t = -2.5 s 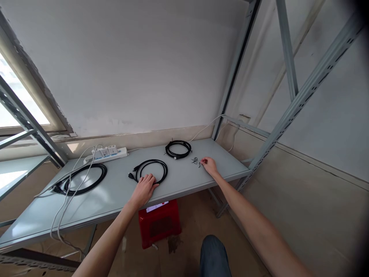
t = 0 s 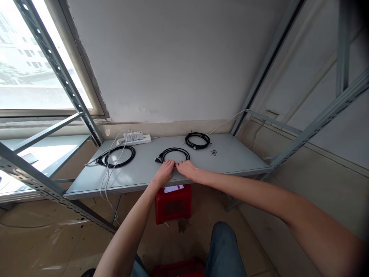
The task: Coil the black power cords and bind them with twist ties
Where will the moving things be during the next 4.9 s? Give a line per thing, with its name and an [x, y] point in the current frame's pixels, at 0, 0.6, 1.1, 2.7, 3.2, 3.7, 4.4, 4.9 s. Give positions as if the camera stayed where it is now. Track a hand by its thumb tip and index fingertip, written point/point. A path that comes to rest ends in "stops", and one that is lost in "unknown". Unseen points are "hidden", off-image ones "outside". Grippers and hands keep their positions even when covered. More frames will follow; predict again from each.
right hand: [188, 175]/[178, 166] [181, 168]/[182, 171] [181, 168]/[179, 167] [179, 168]/[178, 170] [180, 169]/[181, 173] [179, 166]/[181, 170] [181, 168]/[176, 166] [178, 164]/[179, 167]

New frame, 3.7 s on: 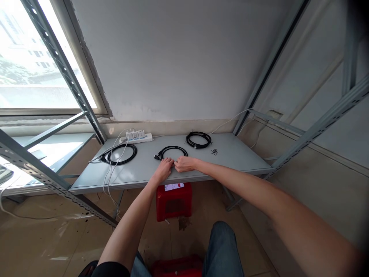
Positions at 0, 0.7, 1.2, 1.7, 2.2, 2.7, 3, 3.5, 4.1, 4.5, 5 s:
left hand: [170, 166]/[173, 168] [170, 165]/[174, 167] [176, 166]/[178, 165] [177, 164]/[179, 165] [176, 164]/[178, 165] [176, 162]/[178, 163] [176, 162]/[177, 162] [176, 161]/[177, 161] [175, 166]/[176, 164] [171, 166]/[173, 167] [169, 167]/[173, 167]
right hand: [179, 164]/[181, 168] [181, 166]/[177, 165] [178, 162]/[179, 165] [179, 161]/[180, 163] [179, 163]/[179, 162] [178, 163]/[178, 164] [178, 162]/[179, 165] [178, 162]/[178, 164] [180, 166]/[178, 159] [175, 166]/[172, 171] [174, 165]/[175, 170]

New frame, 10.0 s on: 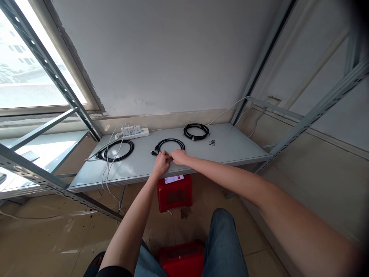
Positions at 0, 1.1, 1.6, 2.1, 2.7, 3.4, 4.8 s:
left hand: [169, 159]/[173, 160] [172, 158]/[173, 159] [170, 158]/[174, 157] [169, 158]/[173, 153] [170, 158]/[171, 157] [170, 156]/[171, 158] [163, 160]/[161, 143]

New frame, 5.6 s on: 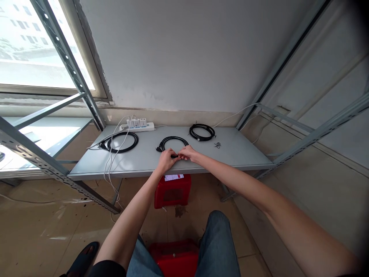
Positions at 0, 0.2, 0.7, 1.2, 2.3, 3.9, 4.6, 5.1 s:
left hand: [180, 157]/[178, 158] [180, 156]/[179, 157] [178, 155]/[180, 156] [175, 155]/[177, 157] stops

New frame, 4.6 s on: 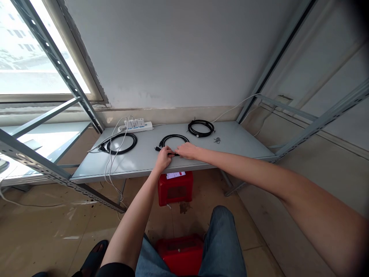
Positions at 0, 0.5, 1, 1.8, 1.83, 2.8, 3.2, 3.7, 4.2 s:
black twist tie: [176, 153] [176, 153] [177, 153] [177, 153] [177, 153] [180, 153] [181, 154] [187, 151] [187, 151]
left hand: [171, 155]/[176, 154] [171, 154]/[176, 154] [172, 155]/[176, 155] [172, 155]/[176, 154] [172, 155]/[176, 154] [172, 155]/[176, 154] [172, 155]/[176, 154] [172, 156]/[176, 155] [159, 171]/[164, 166]

